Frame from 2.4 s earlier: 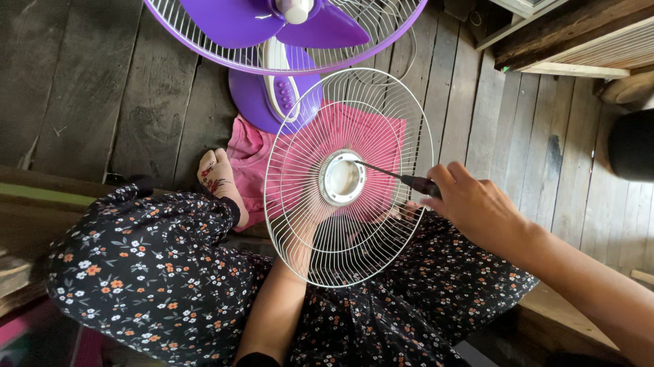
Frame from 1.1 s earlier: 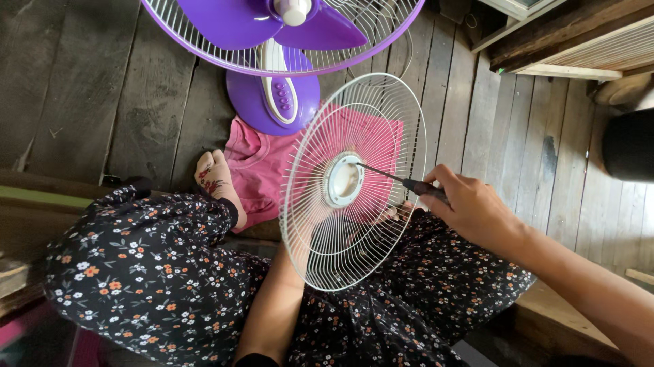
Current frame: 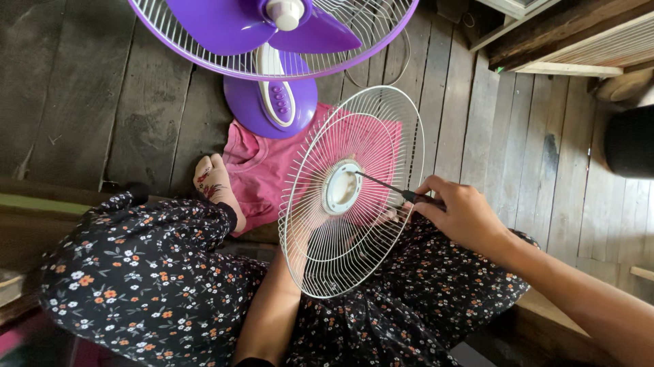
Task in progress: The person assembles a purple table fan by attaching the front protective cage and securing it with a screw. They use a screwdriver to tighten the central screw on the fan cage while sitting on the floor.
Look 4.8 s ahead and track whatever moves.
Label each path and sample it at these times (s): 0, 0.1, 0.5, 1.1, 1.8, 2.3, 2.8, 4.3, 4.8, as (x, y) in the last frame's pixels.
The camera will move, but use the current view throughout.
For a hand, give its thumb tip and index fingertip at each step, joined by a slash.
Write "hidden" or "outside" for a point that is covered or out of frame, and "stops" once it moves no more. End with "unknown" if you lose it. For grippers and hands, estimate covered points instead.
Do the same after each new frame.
white wire fan cage: (346, 189) (346, 185) (340, 186) (330, 180) (325, 185) (333, 193) (336, 194) (351, 186) (345, 185)
black-handled screwdriver: (403, 193) (402, 189) (402, 188) (456, 176) (434, 180) (442, 165) (447, 166) (476, 144) (457, 166)
left hand: (322, 169)/(345, 163) (322, 169)/(344, 164) (319, 169)/(343, 164) (307, 165)/(332, 158) (302, 170)/(328, 161) (315, 181)/(340, 176) (318, 187)/(342, 178) (323, 171)/(351, 167) (325, 170)/(353, 168)
right hand: (416, 206)/(420, 193) (417, 206)/(420, 192) (424, 204)/(417, 193) (432, 180)/(432, 186) (409, 203)/(416, 194) (423, 193)/(429, 185) (426, 194)/(435, 187) (444, 165)/(460, 166) (432, 187)/(448, 186)

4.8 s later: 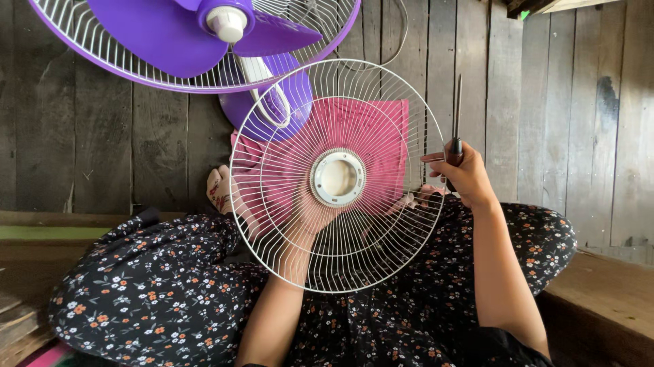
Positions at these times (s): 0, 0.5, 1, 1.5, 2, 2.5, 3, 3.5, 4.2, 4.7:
white wire fan cage: (337, 176) (336, 178) (335, 179) (323, 172) (321, 172) (318, 173) (325, 174) (333, 180) (338, 182) (350, 185)
black-handled screwdriver: (457, 135) (453, 137) (450, 135) (408, 147) (382, 153) (377, 153) (457, 101) (369, 144) (361, 143) (369, 148)
left hand: (312, 165)/(341, 158) (312, 166)/(341, 160) (311, 166)/(339, 158) (298, 156)/(327, 147) (296, 160)/(327, 152) (297, 163)/(326, 155) (303, 161)/(329, 152) (313, 159)/(343, 153) (304, 168)/(328, 148) (317, 166)/(343, 149)
right hand: (433, 163)/(450, 159) (432, 165)/(443, 159) (429, 163)/(439, 159) (403, 151)/(398, 149) (379, 157)/(379, 153) (378, 155)/(379, 152) (440, 109)/(437, 109) (355, 157)/(349, 154) (352, 159)/(351, 154) (357, 161)/(359, 158)

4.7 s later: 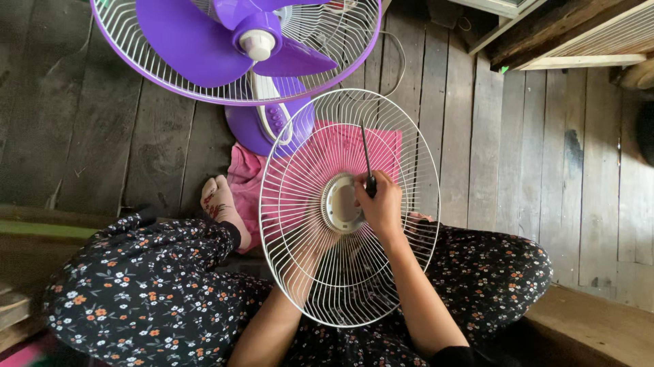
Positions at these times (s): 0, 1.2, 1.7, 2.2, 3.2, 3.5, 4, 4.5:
white wire fan cage: (347, 205) (348, 202) (348, 200) (348, 200) (347, 202) (346, 199) (336, 195) (338, 193)
black-handled screwdriver: (369, 172) (352, 169) (345, 170) (345, 171) (343, 176) (348, 172) (394, 172) (396, 175)
right hand: (357, 182)/(359, 180) (354, 180)/(358, 173) (356, 181)/(356, 173) (356, 183)/(355, 173) (353, 186)/(356, 178) (352, 184)/(355, 172) (405, 191)/(408, 172) (419, 188)/(419, 171)

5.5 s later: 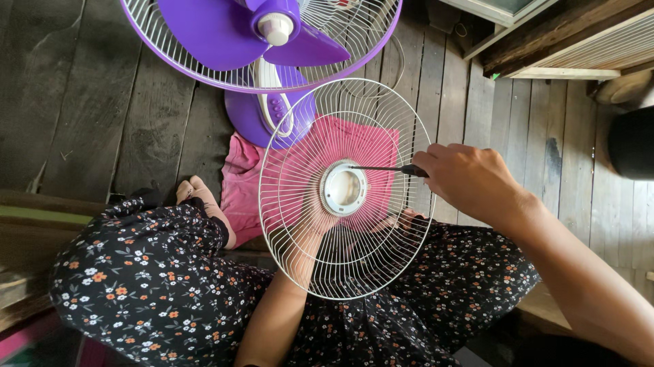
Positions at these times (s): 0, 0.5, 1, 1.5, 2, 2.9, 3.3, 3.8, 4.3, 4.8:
black-handled screwdriver: (403, 169) (400, 170) (399, 172) (398, 175) (400, 177) (400, 181) (399, 184) (397, 184) (397, 181) (395, 186)
right hand: (430, 179)/(421, 163) (428, 180)/(427, 171) (423, 178)/(423, 169) (432, 184)/(416, 174) (434, 178)/(422, 172) (428, 185)/(421, 182) (418, 195)/(431, 184) (428, 196)/(410, 178) (428, 194)/(412, 176) (408, 209)/(417, 183)

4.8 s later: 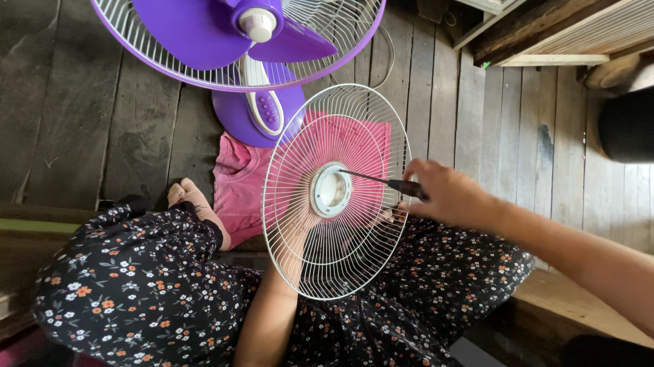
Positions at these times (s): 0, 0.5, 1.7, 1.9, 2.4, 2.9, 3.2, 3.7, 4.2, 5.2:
right hand: (401, 205)/(409, 178) (402, 202)/(410, 191) (416, 191)/(401, 172) (403, 192)/(405, 179) (416, 180)/(396, 168) (404, 189)/(403, 179) (412, 191)/(399, 182) (408, 194)/(407, 174) (398, 187)/(402, 176) (400, 193)/(404, 180)

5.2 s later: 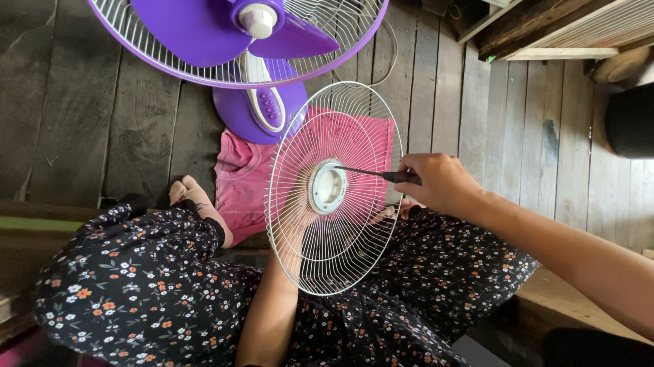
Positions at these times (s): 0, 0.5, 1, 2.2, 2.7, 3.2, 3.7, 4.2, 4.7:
white wire fan cage: hidden (316, 184) (308, 189) (293, 181) (298, 180) (312, 189) (318, 187) stops
black-handled screwdriver: (383, 174) (416, 161) (387, 168) (350, 159) (382, 153) (357, 166) (344, 170) stops
right hand: (401, 188)/(404, 174) (406, 170)/(408, 165) (372, 183)/(379, 178) (347, 168)/(353, 164) (374, 158)/(374, 161) (349, 174)/(348, 172) (342, 182)/(346, 177) stops

